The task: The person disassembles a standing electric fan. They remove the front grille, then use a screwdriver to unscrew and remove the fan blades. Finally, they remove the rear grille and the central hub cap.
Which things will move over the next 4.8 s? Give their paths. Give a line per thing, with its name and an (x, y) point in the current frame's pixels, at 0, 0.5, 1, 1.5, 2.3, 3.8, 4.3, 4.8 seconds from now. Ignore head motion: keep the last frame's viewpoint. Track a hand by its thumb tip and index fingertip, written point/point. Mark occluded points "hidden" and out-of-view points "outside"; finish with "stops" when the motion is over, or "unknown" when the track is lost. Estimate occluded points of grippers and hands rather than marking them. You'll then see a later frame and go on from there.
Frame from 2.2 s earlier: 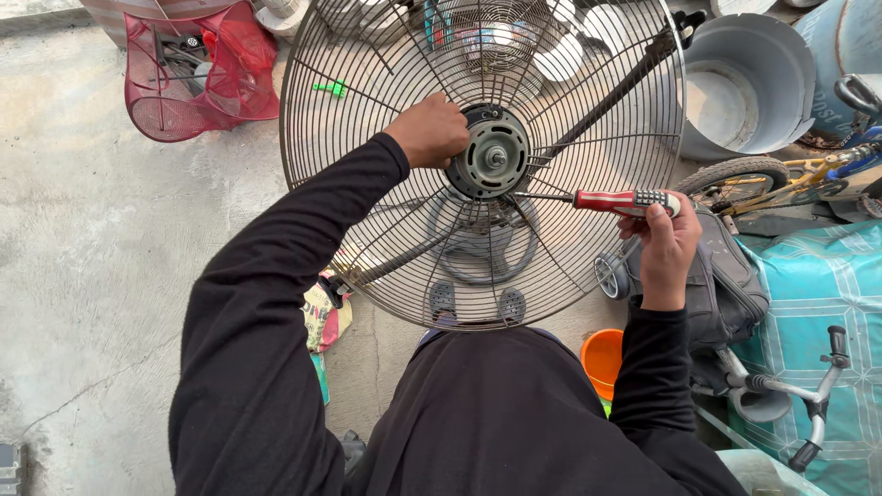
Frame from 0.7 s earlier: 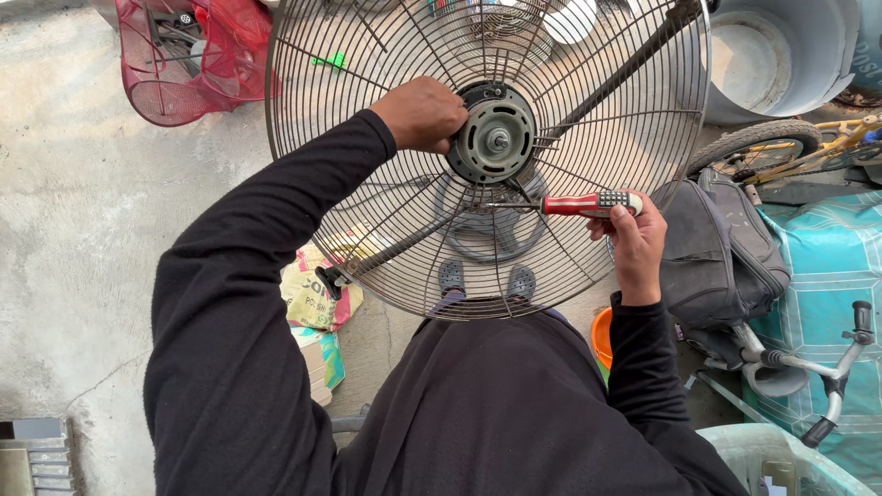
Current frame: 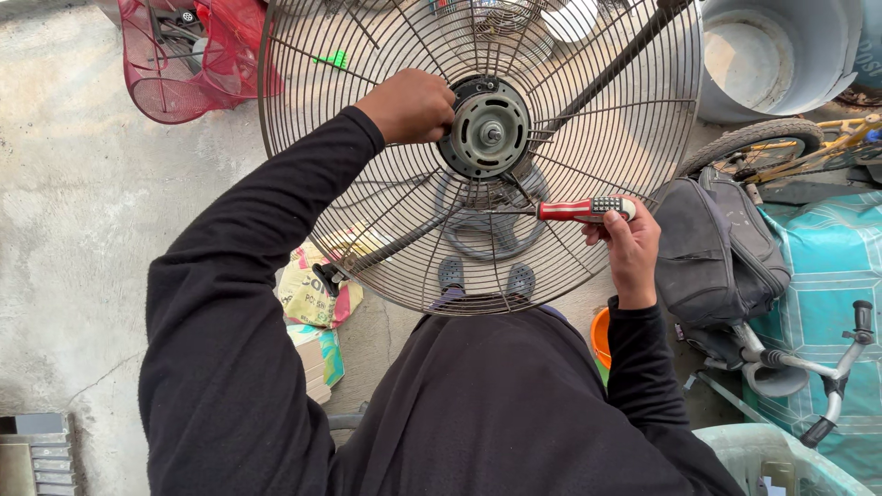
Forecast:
red flag-patterned screwdriver: (566, 211) (568, 210) (566, 205) (622, 174) (557, 109) (496, 82) (493, 65) (501, 66)
left hand: (444, 127)/(438, 123) (440, 127)/(455, 81) (443, 117)/(457, 92) (443, 97)/(465, 79) (454, 105)/(475, 89) (510, 105)/(518, 74) (514, 88)/(514, 63) (529, 92)/(512, 79)
right hand: (612, 210)/(605, 202) (613, 206)/(601, 202) (610, 203)/(597, 203) (681, 190)/(657, 180) (595, 120)/(613, 99) (499, 107)/(525, 51) (501, 92)/(535, 62) (488, 85)/(536, 69)

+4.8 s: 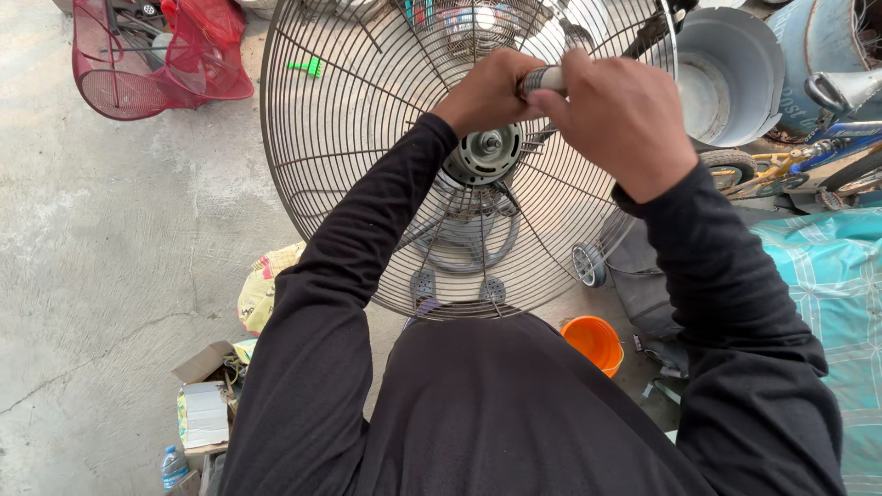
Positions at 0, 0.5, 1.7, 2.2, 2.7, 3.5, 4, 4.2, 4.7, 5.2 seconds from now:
red flag-patterned screwdriver: (535, 83) (535, 82) (538, 87) (534, 86) (533, 76) (531, 85) (537, 102) (539, 100) (541, 104) (531, 107)
left hand: (553, 110)/(537, 96) (553, 105)/(540, 89) (552, 116)/(541, 98) (549, 117)/(530, 103) (541, 103)/(520, 96) (540, 115)/(527, 100) (490, 92)/(506, 80) (456, 107)/(453, 98) stops
right hand: (533, 99)/(577, 88) (551, 97)/(595, 85) (563, 98)/(559, 49) (546, 106)/(583, 85) (549, 89)/(587, 61) (540, 87)/(577, 60) (549, 114)/(559, 70) (558, 117)/(560, 79) (558, 122)/(563, 79) (542, 120)/(539, 83)

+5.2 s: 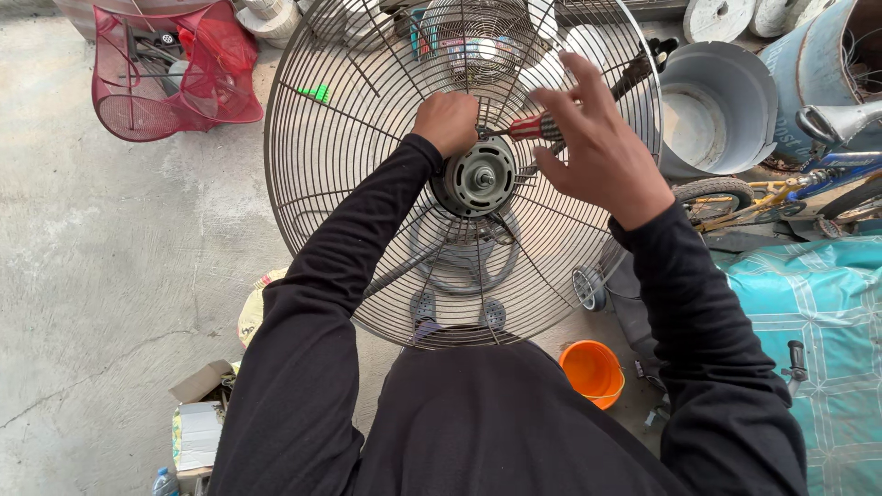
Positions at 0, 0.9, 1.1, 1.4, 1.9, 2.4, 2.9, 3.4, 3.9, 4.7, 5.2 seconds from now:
left hand: (461, 126)/(460, 124) (461, 127)/(458, 125) (458, 129)/(456, 129) (461, 128)/(457, 127) (462, 128)/(460, 127) (471, 131)/(472, 125) stops
right hand: (541, 140)/(538, 106) (538, 139)/(527, 114) (534, 125)/(543, 96) (541, 123)/(550, 88) (553, 136)/(534, 115) (537, 134)/(574, 107) (552, 132)/(562, 122) (537, 117)/(571, 66) (524, 113)/(553, 93) (546, 117)/(577, 117) (530, 94)/(569, 79)

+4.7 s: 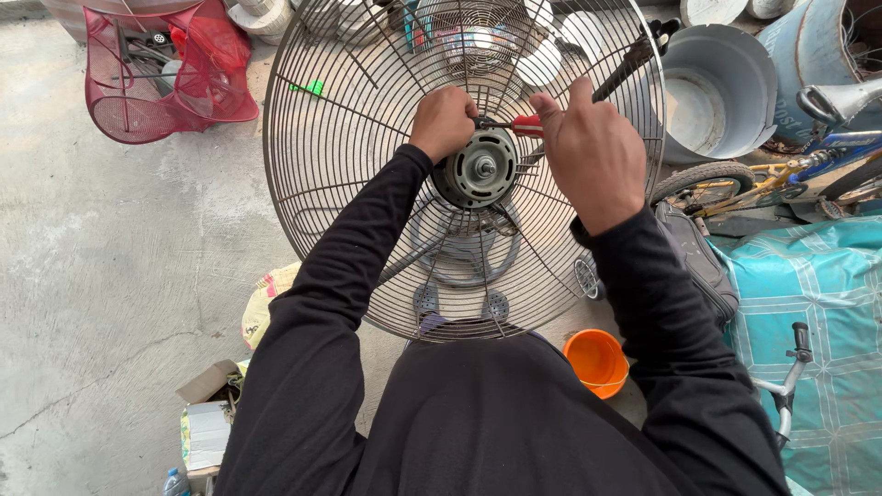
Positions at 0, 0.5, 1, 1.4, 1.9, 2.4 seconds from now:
right hand: (541, 110)/(572, 108) (523, 87)/(563, 70) (541, 119)/(571, 83) (529, 142)/(557, 114) (537, 140)/(554, 110) (533, 130)/(549, 101)

